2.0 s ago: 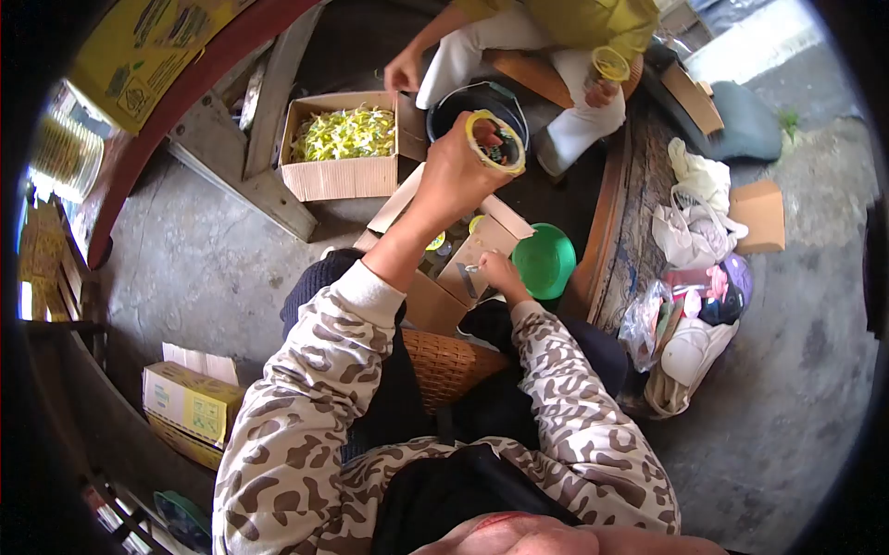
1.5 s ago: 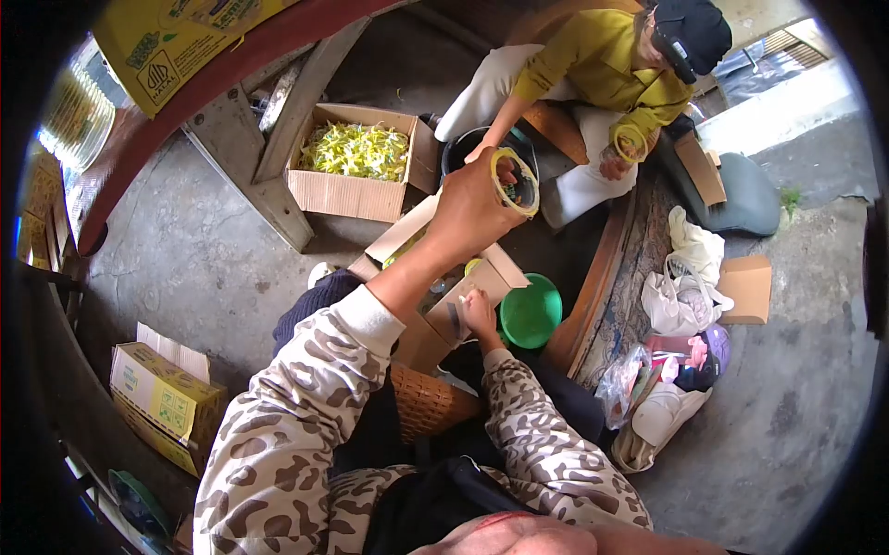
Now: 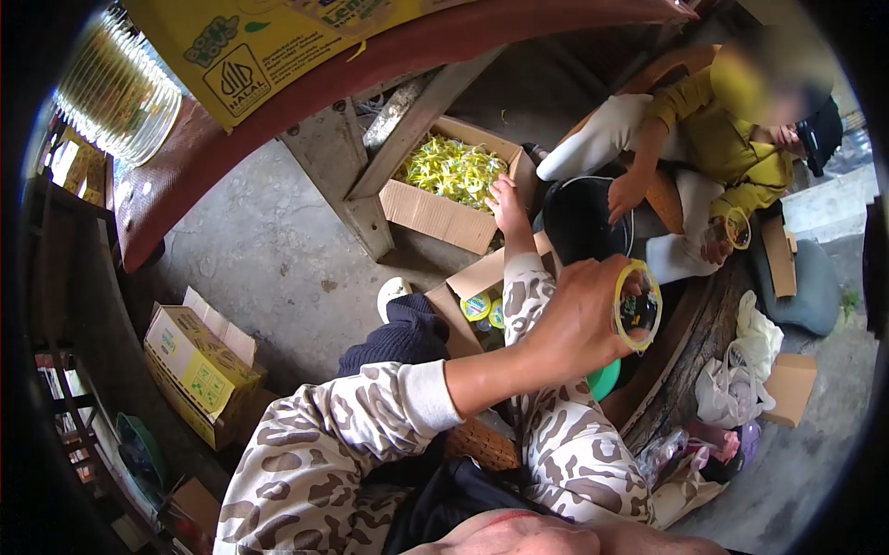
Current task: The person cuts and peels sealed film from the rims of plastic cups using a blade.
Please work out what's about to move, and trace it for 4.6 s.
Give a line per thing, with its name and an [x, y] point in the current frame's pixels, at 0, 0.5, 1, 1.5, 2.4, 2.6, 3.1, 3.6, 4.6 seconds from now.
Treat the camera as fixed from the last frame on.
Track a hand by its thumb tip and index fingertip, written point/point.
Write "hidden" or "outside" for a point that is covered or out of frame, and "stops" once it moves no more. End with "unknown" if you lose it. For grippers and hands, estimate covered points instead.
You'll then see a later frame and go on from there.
clear plastic cup with yellow rim: [635, 305] [634, 305] [612, 296] [607, 290] [642, 294] [648, 304] [654, 310] [648, 312] [623, 344]
small metal blade: hidden [520, 368] [520, 368] [520, 368] [520, 361] [518, 360] [514, 357] [662, 339] [655, 390]
left hand: [639, 333]/[636, 281] [645, 334]/[639, 289] [615, 322]/[622, 282] [613, 315]/[615, 275] [648, 324]/[647, 278] [652, 340]/[657, 288] [656, 349]/[670, 287] [654, 347]/[660, 296] [620, 370]/[630, 335]
right hand: [496, 179]/[498, 174] [626, 301]/[631, 296] [570, 373]/[576, 373] [581, 371]/[575, 372] [517, 366]/[531, 365] [514, 369]/[525, 367] [519, 359]/[522, 359] [654, 348]/[664, 342] [648, 397]/[656, 391]

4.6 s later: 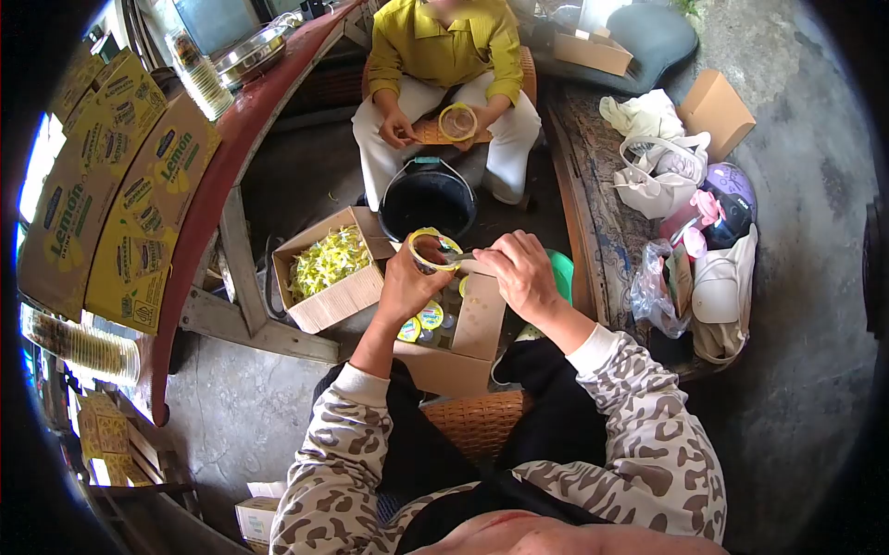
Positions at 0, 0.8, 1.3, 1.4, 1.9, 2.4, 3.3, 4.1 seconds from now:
clear plastic cup with yellow rim: [433, 255] [443, 270] [439, 267] [437, 267] [446, 271] [455, 266] [451, 267] [450, 252]
small metal blade: [460, 257] [481, 254] [483, 255] [480, 256] [482, 261] [496, 252] [496, 257] [499, 243]
left hand: [452, 271]/[436, 245] [465, 279]/[451, 251] [454, 276]/[450, 251] [456, 277]/[450, 254] [469, 282]/[460, 264] [475, 280]/[458, 250] [475, 280]/[466, 258] [473, 273]/[450, 241]
right hand: [488, 264]/[480, 255] [493, 255]/[489, 253] [495, 258]/[491, 256] [492, 259]/[491, 257] [490, 263]/[487, 259] [496, 253]/[494, 250] [494, 261]/[493, 256] [499, 247]/[500, 244]

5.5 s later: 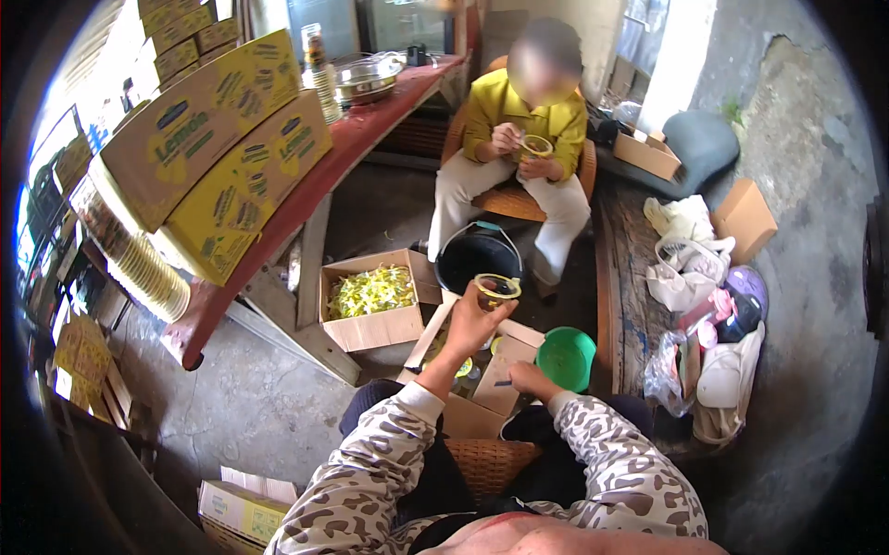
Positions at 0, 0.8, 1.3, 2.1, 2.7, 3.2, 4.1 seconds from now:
clear plastic cup with yellow rim: [495, 293] [503, 293] [506, 295] [503, 291] [522, 308] [522, 318] [515, 325]
small metal blade: [503, 383] [499, 400] stops
left hand: [514, 302]/[493, 288] [521, 307]/[497, 286] [522, 309]/[502, 290] [521, 303]/[500, 284] [527, 329]/[526, 297] [537, 340]/[530, 305] [528, 341]/[533, 302]
right hand: [514, 376]/[510, 378] [510, 403]/[506, 400] [493, 405]/[504, 402] [489, 362]/[493, 358] [541, 298]/[532, 295] [540, 320]/[546, 322] [560, 309]/[554, 312]

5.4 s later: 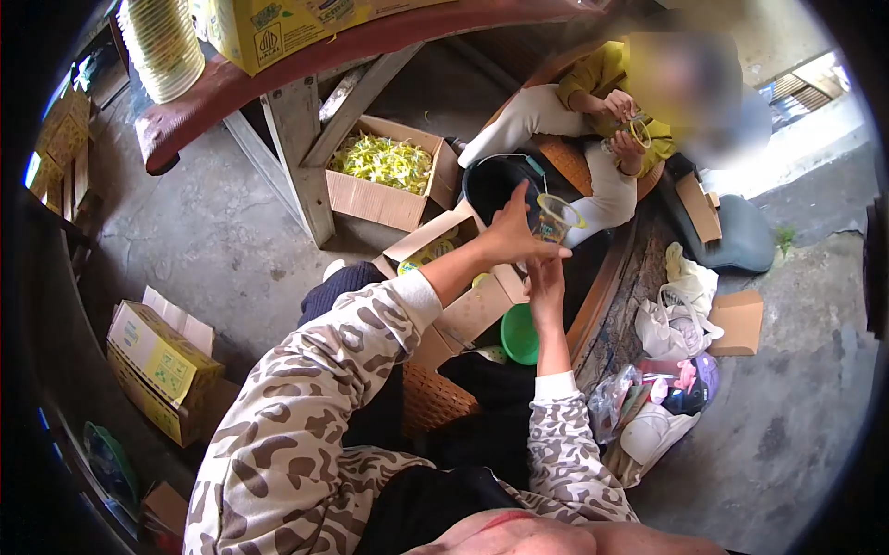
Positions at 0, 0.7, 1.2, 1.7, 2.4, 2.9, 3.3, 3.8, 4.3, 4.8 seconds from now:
clear plastic cup with yellow rim: [553, 223] [507, 165] [518, 182] [523, 157] [527, 152] [522, 154] [518, 166] [520, 165] [525, 173] [530, 181]
small metal blade: [451, 337] [451, 337] [451, 337] [451, 337] [451, 337] [451, 337] [451, 337] [451, 335] [450, 333] [483, 261]
left hand: [564, 255]/[523, 186] [517, 158]/[498, 140] [527, 177]/[504, 158] [533, 170]/[506, 152] [543, 164]/[514, 149] [534, 159]/[507, 147] [532, 160]/[505, 150] [536, 160]/[507, 150] [538, 167]/[513, 154] [543, 180]/[519, 162]
right hand: [528, 255]/[531, 253] [508, 224]/[521, 240] [533, 205]/[523, 221] [527, 220]/[504, 218] [419, 185]/[433, 173] [479, 260]/[474, 252] [471, 331]/[476, 323] [459, 334]/[464, 331] [454, 332]/[460, 334] [485, 274]/[490, 266]

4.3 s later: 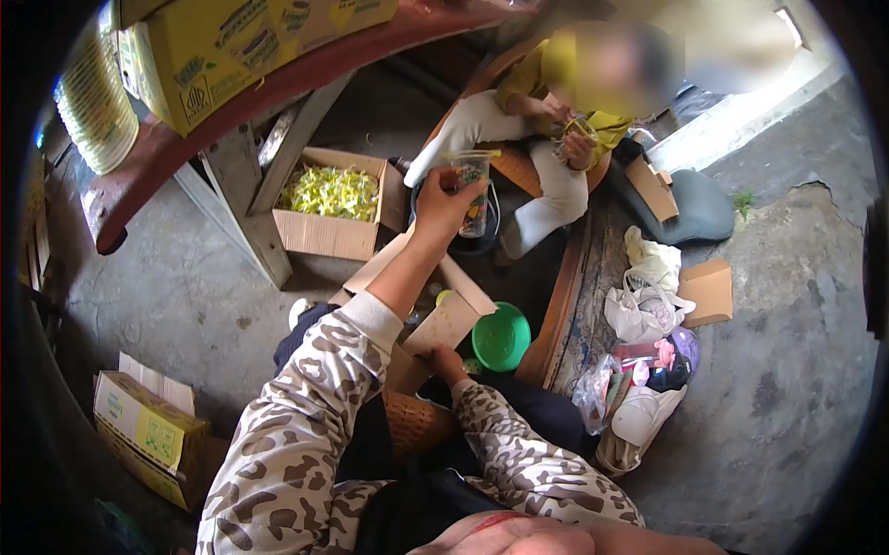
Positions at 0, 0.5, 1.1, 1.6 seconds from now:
clear plastic cup with yellow rim: [471, 191] [477, 199] [496, 249] [491, 290]
small metal blade: [422, 355] [470, 294] [669, 330] [631, 337]
left hand: [483, 184]/[456, 173] [490, 197]/[463, 180] [497, 279]/[502, 243] [502, 317]/[502, 282]
right hand: [426, 354]/[432, 355] [446, 296]/[450, 287] [540, 305]/[546, 299] [535, 306]/[538, 302]

